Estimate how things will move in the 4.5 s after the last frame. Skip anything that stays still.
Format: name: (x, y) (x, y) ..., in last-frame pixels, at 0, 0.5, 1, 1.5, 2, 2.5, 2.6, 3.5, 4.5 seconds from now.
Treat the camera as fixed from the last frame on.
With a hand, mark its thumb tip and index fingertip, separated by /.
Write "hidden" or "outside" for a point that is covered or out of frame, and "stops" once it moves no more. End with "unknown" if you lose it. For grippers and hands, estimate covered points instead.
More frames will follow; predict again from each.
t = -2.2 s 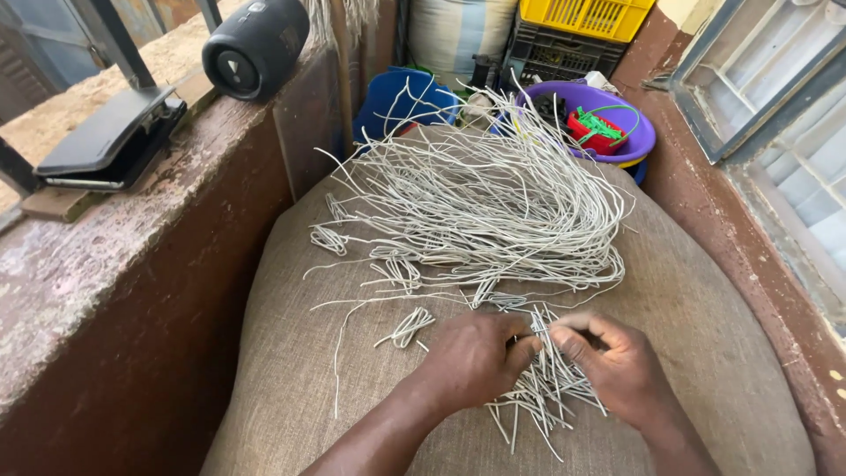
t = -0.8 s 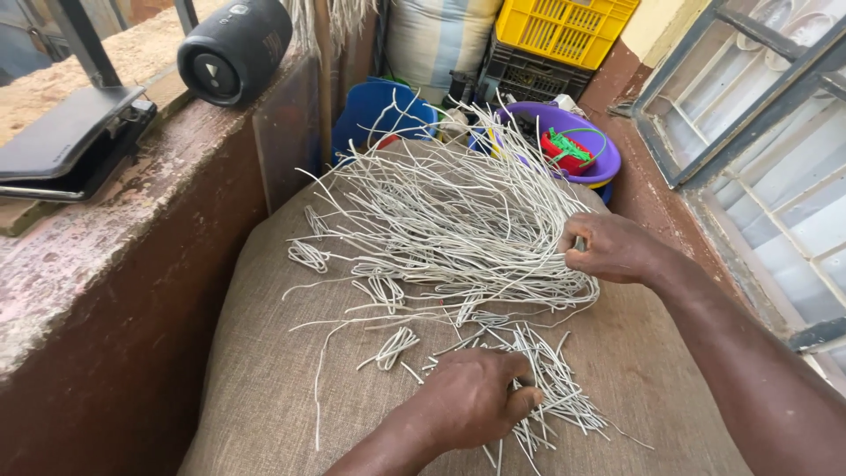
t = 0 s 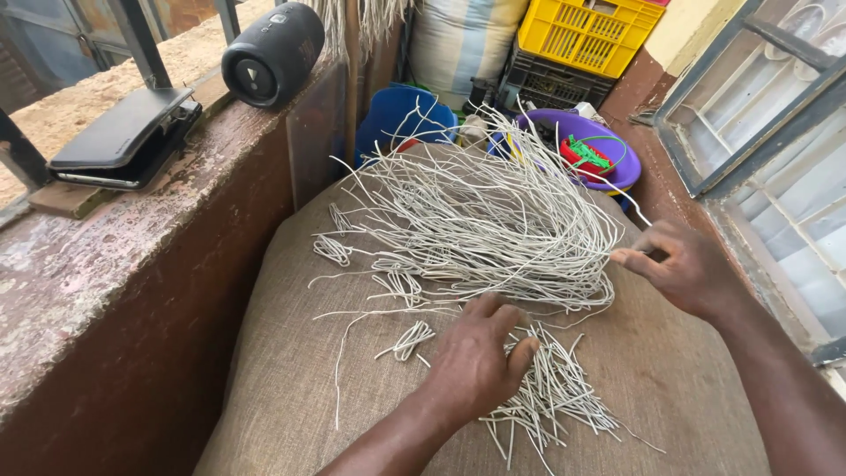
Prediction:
long white wire strand: (648, 245) (725, 292) (829, 355) (764, 369) (664, 348) (654, 345) (649, 349) (637, 359) (629, 362)
left hand: (537, 339)/(525, 325) (526, 342)/(514, 317) (516, 331)/(504, 311) (524, 318)/(519, 319) (534, 320)/(512, 325) (522, 322)/(503, 347) (521, 324)/(509, 329) (511, 315)/(510, 338) (519, 316)/(530, 335)
right hand: (614, 257)/(628, 267) (703, 288)/(707, 307) (820, 343)/(833, 348) (772, 341)/(744, 352) (680, 315)/(668, 318) (614, 350)/(612, 339) (609, 349)/(611, 341) (585, 346)/(633, 392) (584, 345)/(571, 366)

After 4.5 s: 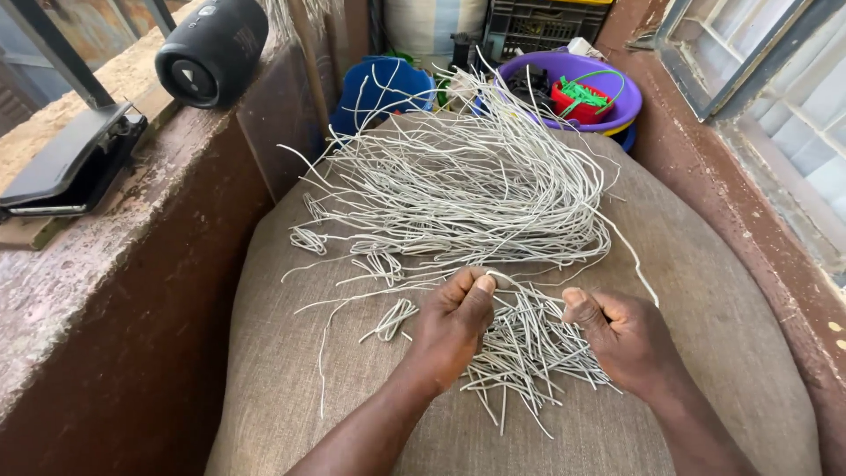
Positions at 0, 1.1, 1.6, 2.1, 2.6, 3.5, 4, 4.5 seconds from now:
long white wire strand: (615, 312) (626, 321) (638, 311) (621, 307) (620, 308) (595, 312) (642, 314) (626, 318)
left hand: (491, 280)/(504, 298) (528, 323)/(528, 289) (509, 308)/(497, 313) (500, 292)/(498, 301) (490, 289)/(488, 315) (495, 280)/(500, 302) (508, 306)/(505, 338) (482, 291)/(497, 304)
right hand: (571, 300)/(564, 323) (561, 309)/(575, 327) (573, 315)/(579, 307) (559, 305)/(592, 340) (555, 316)/(574, 329) (547, 310)/(536, 314) (570, 329)/(603, 326) (551, 324)/(548, 300)

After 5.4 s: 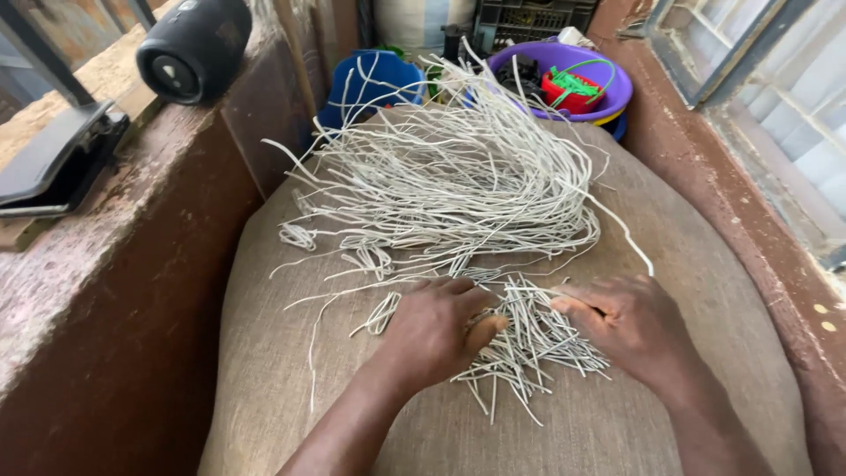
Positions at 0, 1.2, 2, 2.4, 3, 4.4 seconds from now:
long white wire strand: (634, 284) (614, 284) (681, 266) (604, 289) (571, 297) (571, 311)
left hand: (506, 319)/(498, 299) (530, 358)/(512, 373) (525, 340)/(527, 349) (503, 298)/(497, 296) (481, 281)/(497, 295) (478, 294)/(494, 282)
right hand: (560, 308)/(551, 289) (600, 262)/(617, 307) (681, 237)/(679, 229) (587, 303)/(582, 301) (555, 296)/(564, 340) (533, 312)/(575, 346)

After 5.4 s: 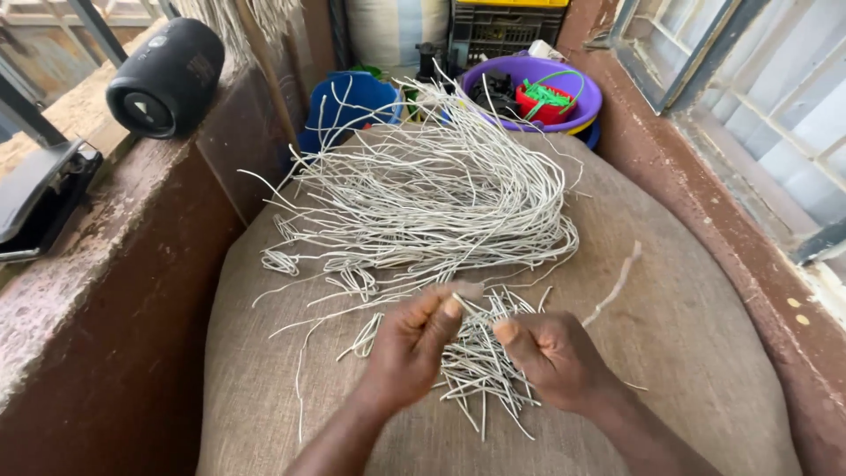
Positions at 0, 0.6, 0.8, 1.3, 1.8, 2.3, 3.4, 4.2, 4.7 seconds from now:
long white wire strand: (535, 331) (546, 335) (555, 328) (562, 330) (576, 318) (573, 317) (577, 313) (618, 299) (550, 320)
left hand: (458, 308)/(482, 296) (447, 328)/(467, 318) (446, 332)/(449, 343) (491, 331)/(498, 327) (468, 316)/(457, 339) (469, 309)/(473, 337) (463, 318)/(485, 318) (468, 325)/(482, 307) (460, 318)/(490, 305)
right hand: (501, 328)/(539, 356) (509, 338)/(566, 348) (531, 329)/(592, 343) (518, 344)/(510, 330) (554, 317)/(607, 345) (538, 319)/(594, 341) (539, 302)/(583, 351) (544, 291)/(585, 329) (495, 308)/(541, 333)

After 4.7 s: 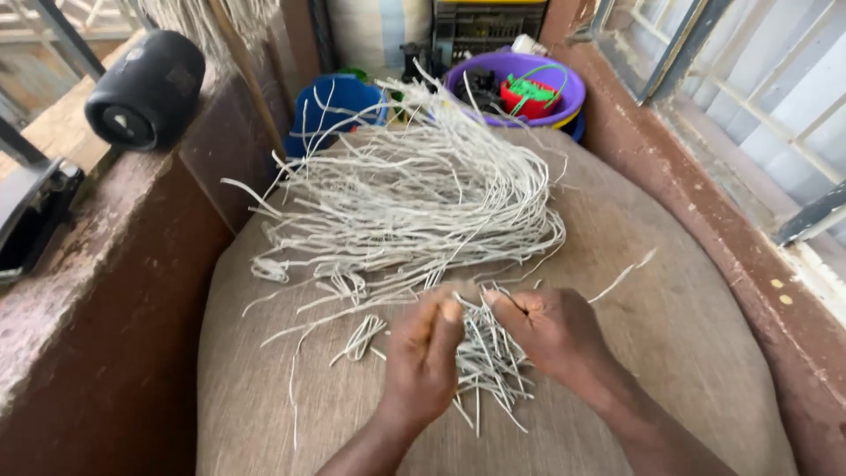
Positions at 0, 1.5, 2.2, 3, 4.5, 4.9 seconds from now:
long white wire strand: (542, 307) (645, 294) (553, 295) (503, 308) (459, 323) (507, 313)
left hand: (452, 308)/(482, 294) (478, 334)/(478, 322) (482, 327)/(489, 324) (434, 303)/(438, 305) (395, 271)/(399, 290) (426, 282)/(424, 298)
right hand: (489, 298)/(535, 321) (557, 281)/(595, 321) (531, 307)/(542, 290) (502, 309)/(526, 354) (459, 325)/(485, 364) (505, 321)/(544, 352)

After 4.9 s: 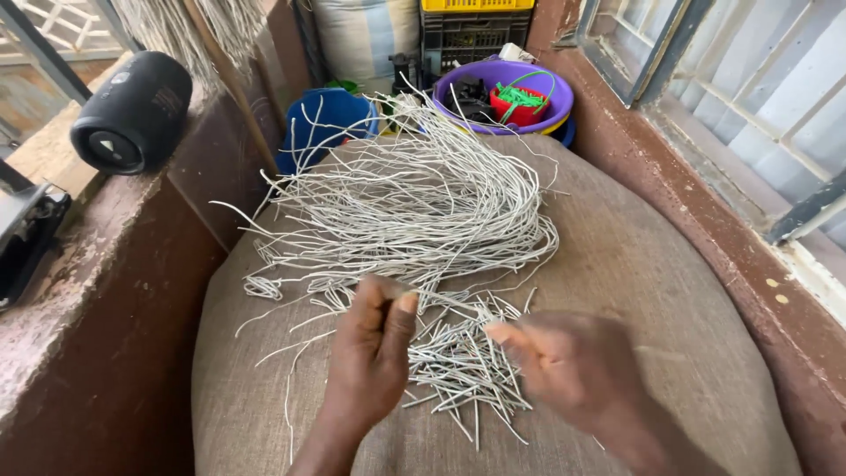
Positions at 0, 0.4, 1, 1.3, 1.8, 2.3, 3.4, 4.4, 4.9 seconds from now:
long white wire strand: (496, 328) (480, 348) (480, 353) (584, 323) (584, 319) (580, 320) (538, 333) (548, 305) (541, 290)
left hand: (413, 300)/(411, 316) (425, 308)/(432, 325) (419, 324)/(432, 324) (448, 346)/(437, 366) (450, 353)/(441, 364) (443, 328)/(428, 350) (484, 349)/(476, 340) (470, 344)/(450, 365) (450, 335)/(437, 342)
right hand: (494, 335)/(536, 364) (485, 347)/(475, 350) (481, 356)/(486, 420) (523, 327)/(573, 357) (518, 328)/(541, 346) (513, 335)/(552, 351) (517, 333)/(525, 352) (529, 306)/(595, 329) (536, 286)/(576, 339)

